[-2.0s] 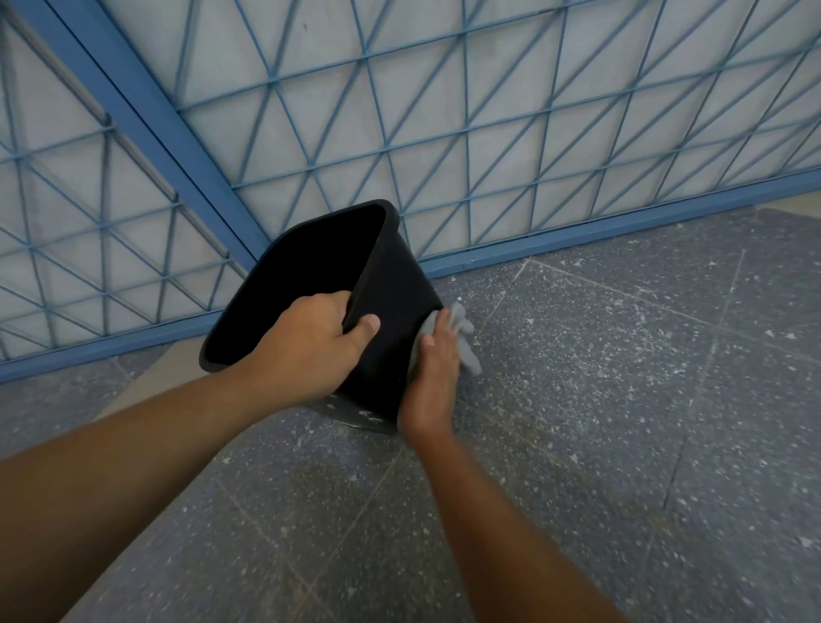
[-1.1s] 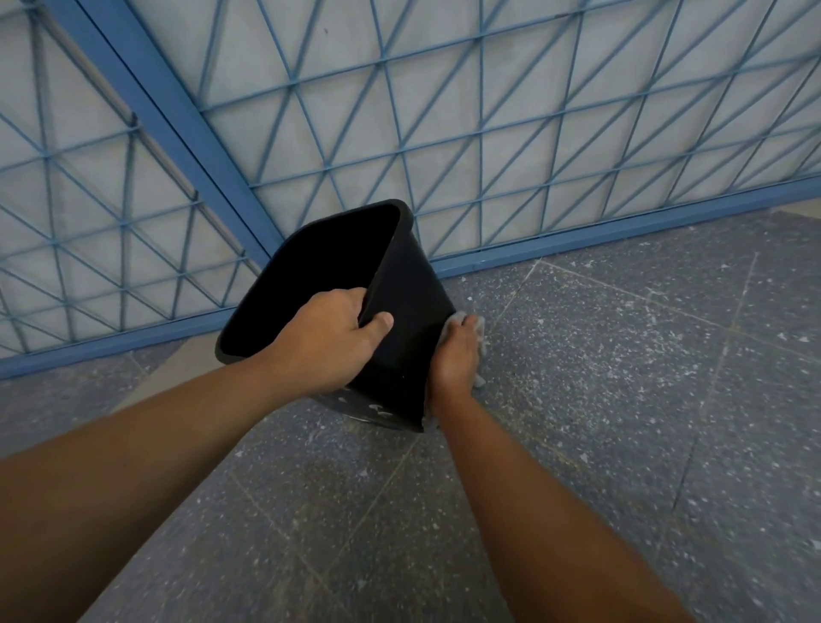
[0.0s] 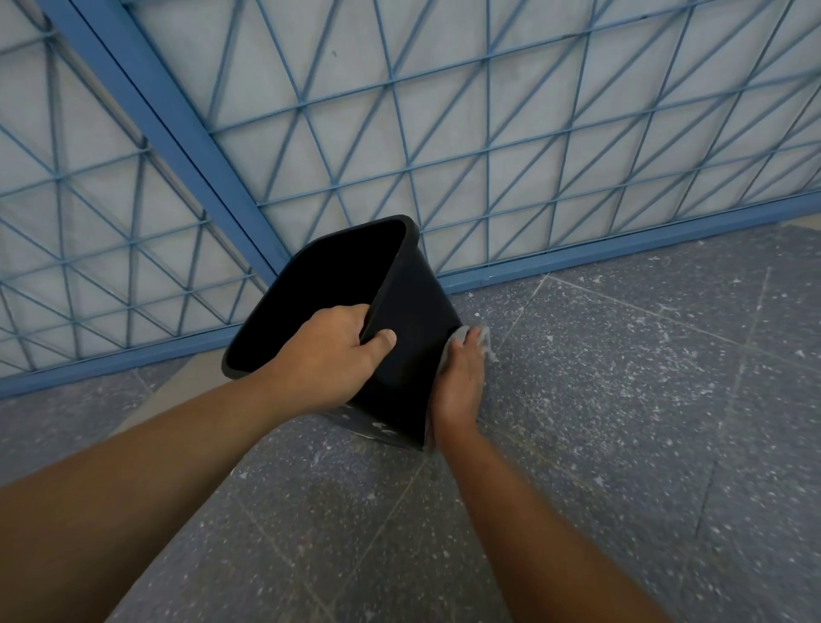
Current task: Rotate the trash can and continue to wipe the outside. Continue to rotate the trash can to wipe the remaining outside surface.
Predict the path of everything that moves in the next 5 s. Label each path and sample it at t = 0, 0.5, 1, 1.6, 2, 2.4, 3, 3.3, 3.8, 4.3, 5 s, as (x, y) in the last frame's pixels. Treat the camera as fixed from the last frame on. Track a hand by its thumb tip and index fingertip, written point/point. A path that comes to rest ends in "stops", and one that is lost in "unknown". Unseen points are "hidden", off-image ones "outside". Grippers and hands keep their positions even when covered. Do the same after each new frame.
black plastic trash can: (359, 331) (355, 331) (360, 335) (358, 335) (359, 336) (360, 337) (353, 336) (359, 339) (359, 340) (362, 338) (391, 341)
gray cleaning cloth: (462, 352) (453, 341) (470, 354) (472, 348) (479, 364) (470, 354) (430, 274) (462, 345) (443, 298) (470, 419) (566, 403)
left hand: (393, 326)/(390, 337) (391, 325)/(390, 340) (398, 330)/(396, 343) (397, 327)/(393, 346) (397, 329)/(380, 359) (395, 327)/(385, 350) (388, 319)/(355, 359) (395, 322)/(361, 363) (404, 321)/(386, 359) (415, 311)/(377, 355) (508, 322)/(457, 322)
right hand: (459, 345)/(475, 325) (431, 336)/(448, 308) (462, 352)/(467, 335) (457, 344)/(467, 324) (466, 361)/(472, 344) (467, 354)/(480, 333) (426, 281)/(429, 246) (469, 340)/(469, 323) (404, 335)/(420, 287) (487, 393)/(467, 386) (616, 359)/(548, 347)

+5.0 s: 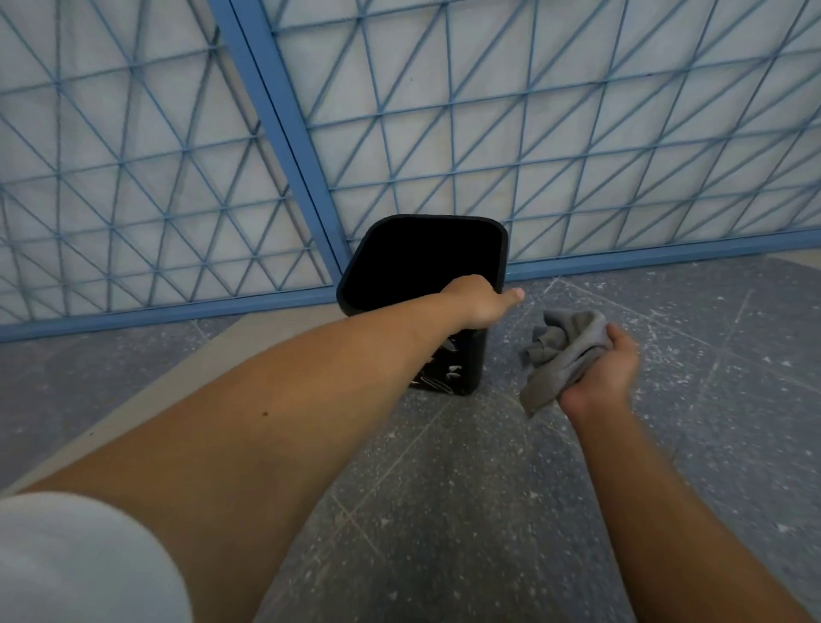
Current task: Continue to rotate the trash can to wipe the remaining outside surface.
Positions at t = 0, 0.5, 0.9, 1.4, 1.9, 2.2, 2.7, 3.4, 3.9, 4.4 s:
black plastic trash can: (430, 298) (427, 303) (404, 303) (421, 316) (418, 307) (422, 299) (421, 295) stops
gray cleaning cloth: (562, 355) (547, 362) (570, 363) (547, 381) (498, 384) (479, 362) (478, 365) (475, 363) (472, 379) (478, 364)
left hand: (524, 287)/(482, 291) (422, 324)/(402, 323) (475, 286)/(450, 299) (510, 331)/(479, 341) (488, 336)/(463, 361) (491, 336)/(470, 356) stops
right hand: (603, 322)/(552, 311) (550, 344)/(546, 332) (585, 342)/(569, 330) (548, 364)/(540, 364) (503, 376)/(486, 368) (481, 352)/(462, 344) (475, 363)/(456, 351) (482, 352)/(454, 345) (477, 367)/(453, 356) (477, 362)/(453, 353)

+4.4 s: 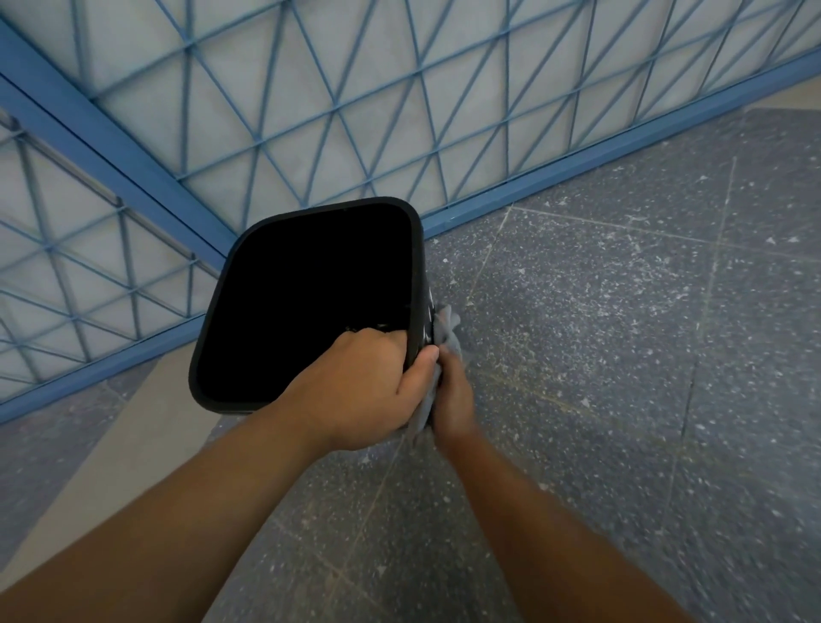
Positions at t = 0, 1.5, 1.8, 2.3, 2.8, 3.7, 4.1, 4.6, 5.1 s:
left hand: (437, 344)/(417, 375) (436, 349)/(405, 381) (437, 348)/(409, 380) (437, 345)/(404, 381) (437, 348)/(405, 380) (438, 345)/(402, 381) (436, 344)/(402, 377) (436, 344)/(399, 376) (436, 341)/(394, 375)
right hand: (439, 352)/(407, 349) (435, 345)/(404, 335) (438, 344)/(410, 336) (437, 338)/(421, 327) (437, 328)/(418, 322) (447, 334)/(433, 320) (435, 318)/(412, 308) (436, 342)/(408, 331) (439, 326)/(415, 323)

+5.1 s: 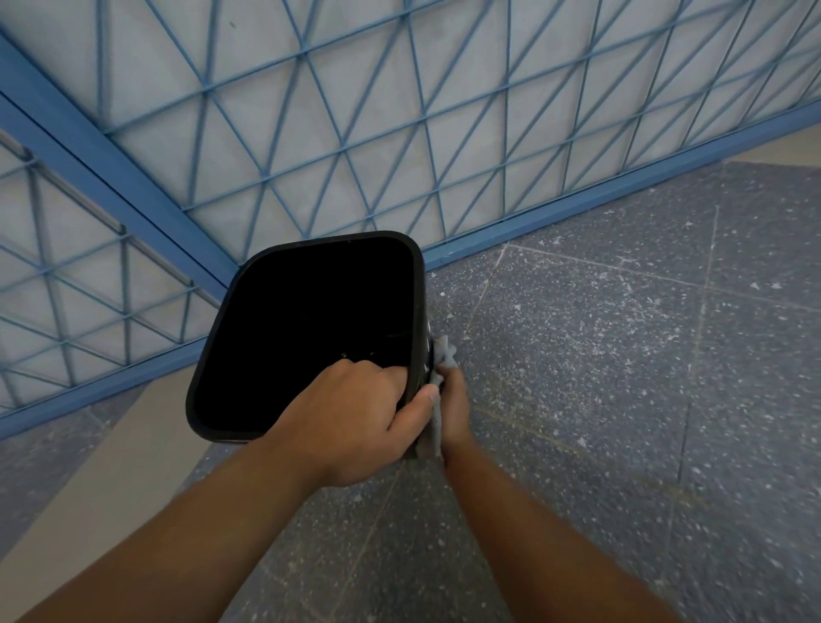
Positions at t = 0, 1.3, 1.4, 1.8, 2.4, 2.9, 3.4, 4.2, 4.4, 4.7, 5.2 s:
black plastic trash can: (318, 344) (321, 344) (319, 343) (321, 343) (319, 343) (320, 344) (320, 344) (320, 346) (326, 353) (323, 364) (322, 366)
gray cleaning cloth: (439, 383) (437, 384) (440, 381) (441, 380) (438, 378) (437, 390) (435, 388) (437, 392) (457, 400) (484, 423) (452, 433)
left hand: (437, 382)/(394, 415) (441, 379)/(404, 410) (440, 380)/(405, 409) (439, 382)/(406, 407) (440, 377)/(398, 416) (442, 378)/(401, 423) (444, 384)/(399, 423) (440, 384)/(389, 427) (445, 387)/(380, 427) (429, 387)/(369, 429) (436, 371)/(406, 417)
right hand: (436, 361)/(413, 357) (434, 369)/(414, 359) (435, 387)/(404, 383) (433, 384)/(405, 384) (433, 379)/(406, 377) (441, 364)/(413, 354) (441, 374)/(420, 366) (440, 364)/(416, 360) (464, 376)/(436, 374) (499, 389)/(460, 383) (458, 392)/(427, 388)

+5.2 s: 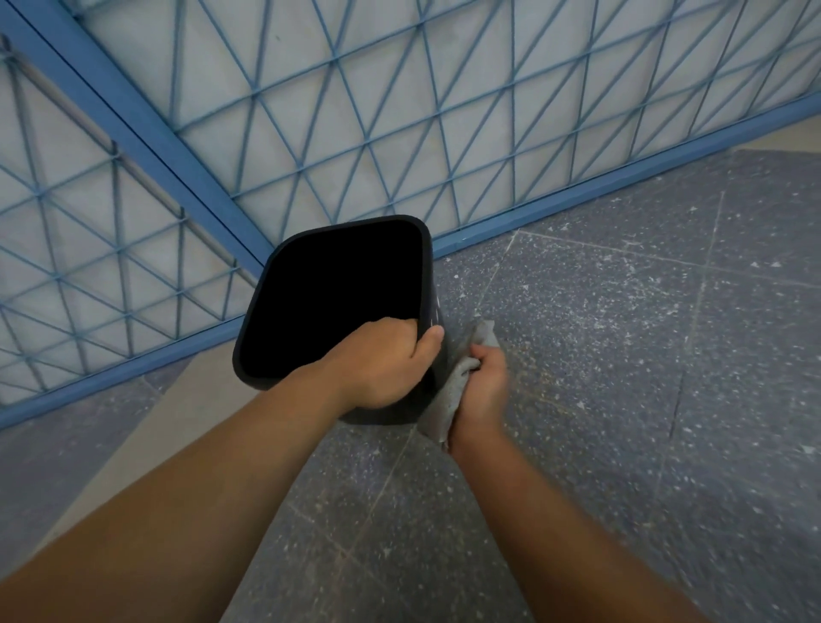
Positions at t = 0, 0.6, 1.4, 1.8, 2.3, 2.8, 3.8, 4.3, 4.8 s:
gray cleaning cloth: (458, 383) (448, 317) (450, 315) (447, 340) (448, 343) (451, 329) (445, 342) (455, 332) (454, 327)
left hand: (443, 322)/(418, 364) (443, 338)/(417, 368) stops
right hand: (464, 348)/(437, 344) (437, 313)/(423, 317) (438, 314)/(433, 326) (444, 311)/(443, 323) (444, 315)/(424, 317) (432, 336)/(418, 341) (448, 321)/(433, 319) (452, 347)/(432, 339) (454, 321)/(427, 325)

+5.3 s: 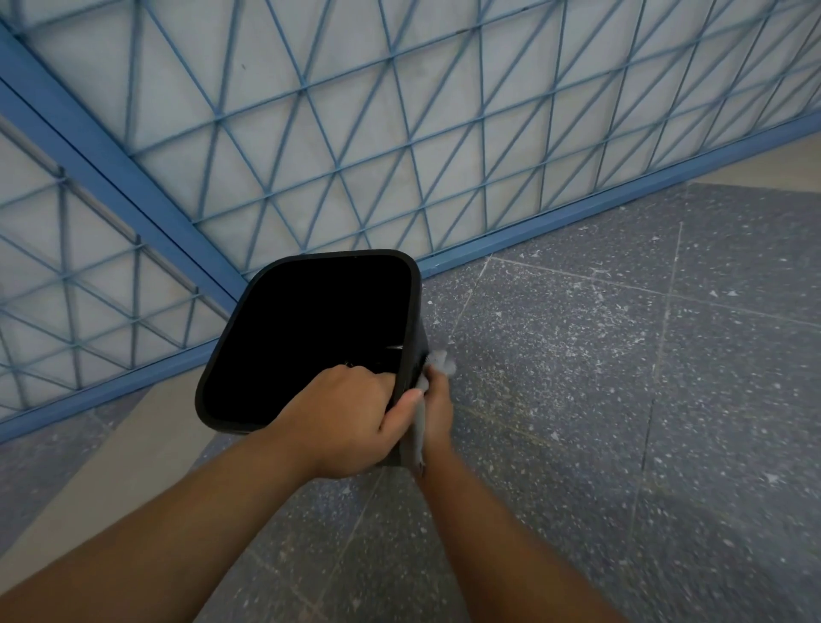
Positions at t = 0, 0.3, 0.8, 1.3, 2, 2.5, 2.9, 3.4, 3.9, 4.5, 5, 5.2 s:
gray cleaning cloth: (425, 388) (422, 383) (424, 369) (423, 369) (425, 377) (424, 370) (424, 374) (423, 374) (424, 387) (483, 398) (450, 370) (422, 347)
left hand: (419, 390)/(382, 419) (419, 392)/(382, 419) (418, 388)/(382, 419) (418, 387)/(387, 418) (419, 388)/(378, 419) (419, 390)/(382, 418) (418, 385)/(382, 408) (425, 387)/(388, 409) (425, 390)/(386, 411) (386, 424)/(340, 421) (398, 375)/(394, 358) (403, 380)/(407, 372)
right hand: (427, 362)/(404, 360) (422, 353)/(403, 359) (419, 346)/(405, 357) (417, 352)/(400, 364) (423, 344)/(406, 358) (413, 358)/(395, 372) (420, 362)/(393, 368) (415, 364)/(392, 371) (421, 355)/(409, 369) (492, 366)/(483, 363) (461, 337)/(430, 336) (435, 310)/(411, 312)

